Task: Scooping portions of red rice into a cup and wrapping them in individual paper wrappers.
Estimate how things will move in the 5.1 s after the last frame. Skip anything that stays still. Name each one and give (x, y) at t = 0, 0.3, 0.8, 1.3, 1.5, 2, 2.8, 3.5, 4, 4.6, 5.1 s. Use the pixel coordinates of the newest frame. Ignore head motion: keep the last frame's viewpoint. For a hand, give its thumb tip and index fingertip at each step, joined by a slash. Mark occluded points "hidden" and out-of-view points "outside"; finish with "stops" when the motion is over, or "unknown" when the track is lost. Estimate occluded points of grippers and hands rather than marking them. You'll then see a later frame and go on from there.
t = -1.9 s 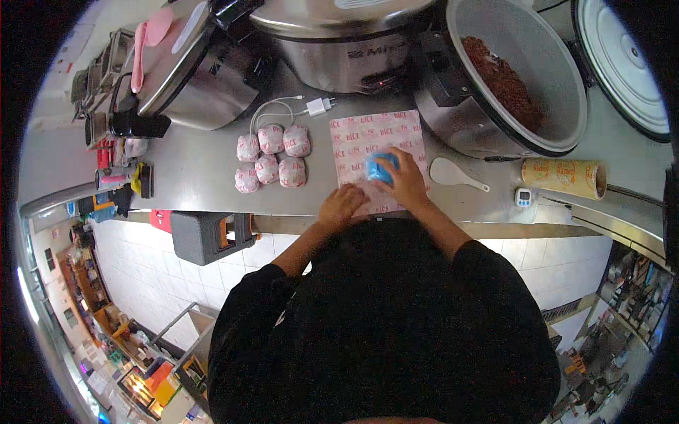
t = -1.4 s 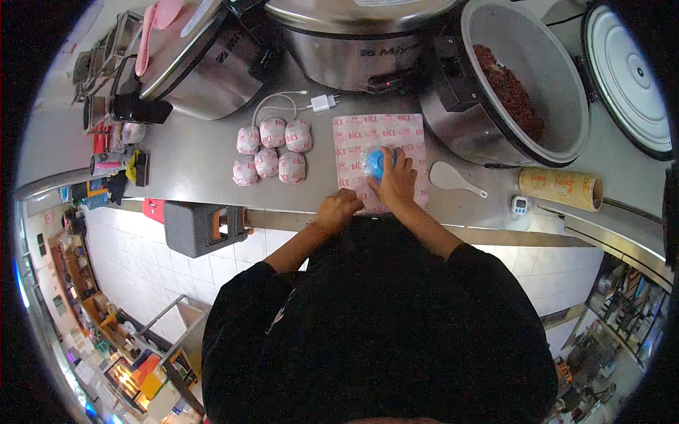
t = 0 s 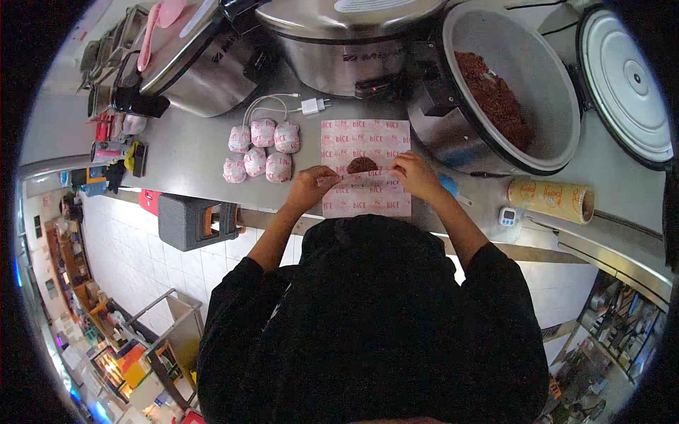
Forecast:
pink printed paper wrapper: (365, 161) (365, 166) (366, 164) (362, 170) (361, 173) (359, 171) (360, 172) (363, 181) (363, 179) (360, 182) (356, 186)
left hand: (338, 181)/(335, 176) (354, 195)/(345, 187) (341, 189)/(335, 185) (332, 174)/(328, 174) (342, 173)/(342, 165) (372, 216)/(375, 180) (371, 213)/(376, 181) (336, 188)/(347, 179) (335, 194)/(339, 184) (337, 187)/(340, 181) (345, 174)/(353, 178)
right hand: (392, 173)/(394, 169) (387, 192)/(390, 185) (391, 183)/(393, 177) (381, 176)/(385, 173) (380, 179)/(383, 173) (384, 163)/(383, 144) (379, 147)/(376, 134) (386, 196)/(380, 190) (383, 194)/(383, 186) (381, 191)/(381, 181) (375, 192)/(363, 181)

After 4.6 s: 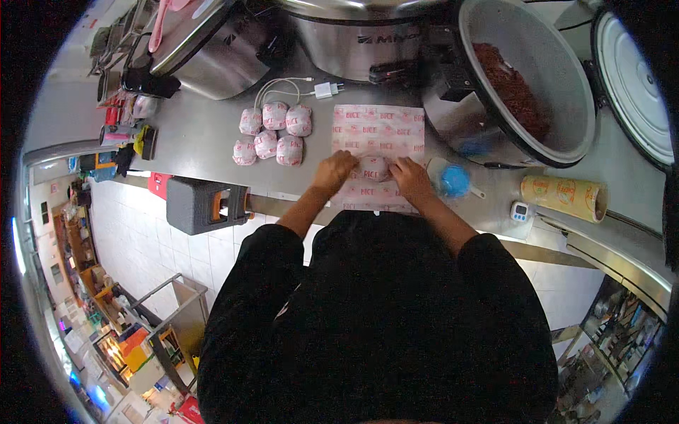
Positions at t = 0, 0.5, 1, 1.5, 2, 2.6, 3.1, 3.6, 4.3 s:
blue plastic cup: (454, 180) (454, 180) (454, 180) (457, 184) (378, 199) (358, 133) (357, 149) (399, 120) (435, 34)
white rice paddle: (445, 173) (445, 173) (445, 173) (445, 173) (445, 173) (543, 106) (496, 62) (468, 69) (496, 77)
pink printed paper wrapper: (372, 169) (367, 172) (309, 163) (237, 122) stops
left hand: (349, 173)/(352, 167) (357, 159)/(365, 165) (309, 144)/(319, 147) (242, 114)/(231, 115) (355, 173)/(391, 163) (328, 115)/(361, 116) (328, 134)/(358, 132) (361, 91)/(394, 103) outside/(415, 14)
right hand: (393, 178)/(393, 169) (387, 178)/(376, 166) (333, 187)/(320, 166) (455, 197)/(474, 173) (413, 219)/(431, 176) (573, 147)/(565, 136) (508, 71)/(511, 73) (479, 67)/(486, 73) (508, 71)/(508, 82)

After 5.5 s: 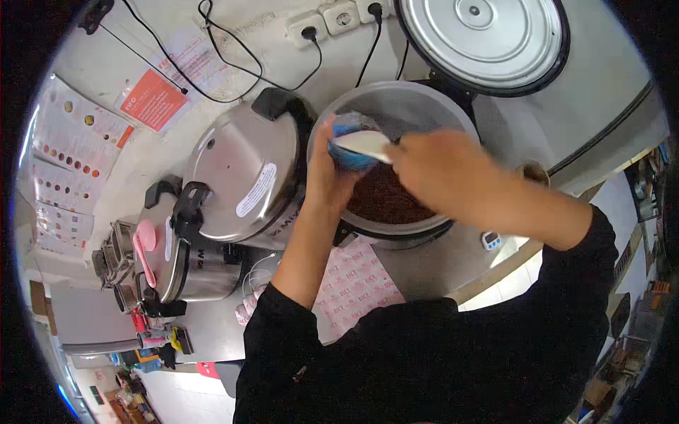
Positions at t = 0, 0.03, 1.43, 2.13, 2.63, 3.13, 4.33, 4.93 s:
blue plastic cup: (352, 146) (349, 148) (328, 165) (341, 149) (358, 148) (302, 190) (352, 294) (352, 292)
white rice paddle: (368, 145) (367, 142) (379, 128) (386, 119) (362, 158) (432, 152) (398, 273) (398, 273)
molded red rice portion: hidden hidden (328, 158) (345, 146) (323, 169) (301, 193) hidden hidden
left hand: (326, 123)/(352, 122) (322, 123)/(347, 123) (290, 154)/(311, 141) (302, 128)/(331, 120) (329, 122)/(335, 120) (253, 178)/(294, 159) (362, 329)/(354, 317) (353, 327)/(352, 325)
right hand: (409, 162)/(410, 154) (411, 158)/(413, 151) (396, 129)/(412, 131) (426, 126)/(435, 131) (392, 152)/(407, 172) (458, 144)/(463, 136) (359, 301)/(347, 284) (358, 304)/(349, 280)

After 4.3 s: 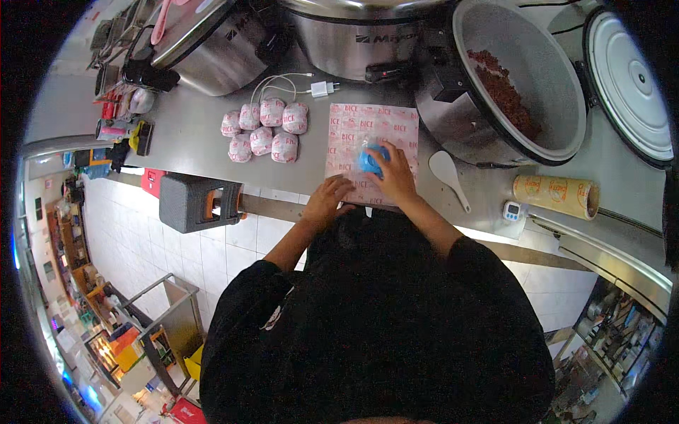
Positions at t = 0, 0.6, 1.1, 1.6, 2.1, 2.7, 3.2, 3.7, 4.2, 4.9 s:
blue plastic cup: (372, 160) (373, 159) (441, 185) stops
left hand: (352, 203)/(353, 186) (344, 196)/(344, 193) (345, 185)/(342, 180) (349, 151)/(346, 151) (365, 177)/(364, 152) (382, 195)/(388, 164) (381, 191)/(387, 163) (345, 174)/(360, 164) (344, 175)/(351, 167) (351, 158)/(350, 151)
right hand: (369, 172)/(373, 147) (364, 175)/(375, 145) (432, 197)/(450, 172) (394, 160)/(396, 156) (397, 165)/(396, 158) (392, 148)/(394, 128) (387, 147)/(380, 135) (393, 178)/(388, 169) (395, 183)/(392, 173) (389, 162)/(390, 148)

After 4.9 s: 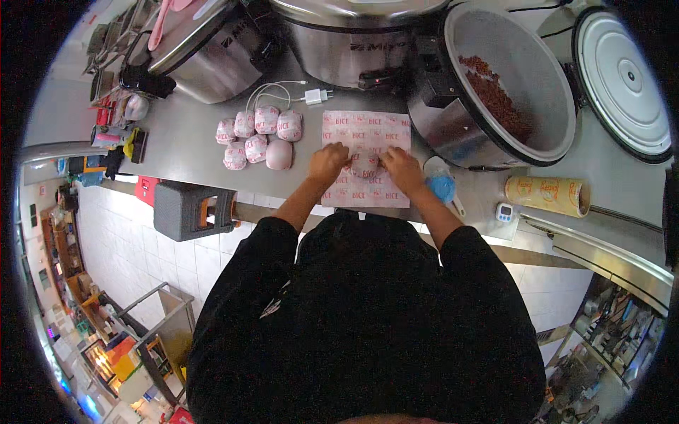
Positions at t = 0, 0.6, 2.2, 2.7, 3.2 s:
pink printed paper wrapper: (364, 162) (358, 167) (221, 137) (222, 145) (222, 145)
left hand: (344, 165)/(343, 158) (345, 157)/(355, 162) (224, 127)/(214, 122) (224, 149)/(205, 144) (291, 205)/(279, 195)
right hand: (382, 169)/(382, 155) (377, 174)/(368, 162) (458, 200)/(456, 190) unknown

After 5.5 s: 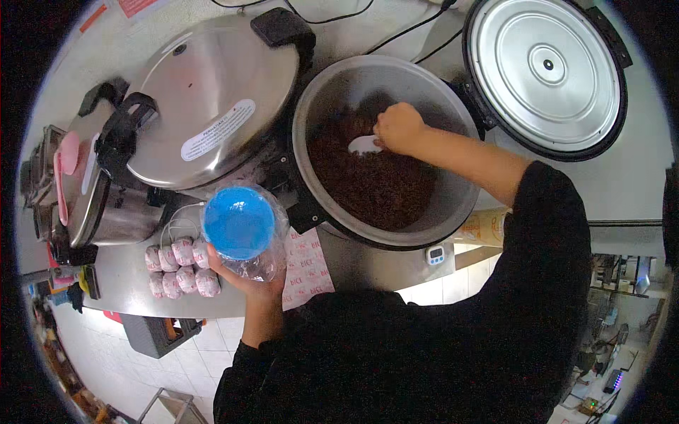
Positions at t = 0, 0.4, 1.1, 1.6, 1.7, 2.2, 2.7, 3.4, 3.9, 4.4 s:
blue plastic cup: (239, 223) (239, 218) (236, 220) (241, 213) (243, 213) (245, 239) (346, 272) (367, 264) stops
white rice paddle: (367, 144) (396, 200) (421, 182) (394, 146) (396, 138) (433, 146) (499, 206) (420, 253) (498, 263) (498, 263)
rice cooker with red rice: (386, 154) (386, 154) (386, 154) (386, 154) (386, 154) (386, 154) (386, 154) (386, 154) (389, 150) (425, 132)
round hinged rice cooker lid: (546, 71) (546, 71) (546, 71) (546, 71) (546, 71) (546, 71) (546, 71) (546, 71) (538, 72) (527, 73)
left hand: (204, 248)/(230, 213) (204, 251)/(231, 214) (223, 251)/(217, 220) (205, 239)/(224, 202) (221, 240)/(223, 207) (207, 254)/(227, 220) (324, 258)/(326, 252) (282, 232)/(282, 220) (244, 182)/(258, 166) (280, 150)/(291, 137)
right hand: (382, 146)/(390, 135) (414, 194)/(419, 171) (434, 167)/(439, 153) (414, 145)/(417, 142) (411, 132)/(414, 131) (453, 144)/(459, 134) (500, 208)/(497, 193) (405, 266)/(404, 250) unknown

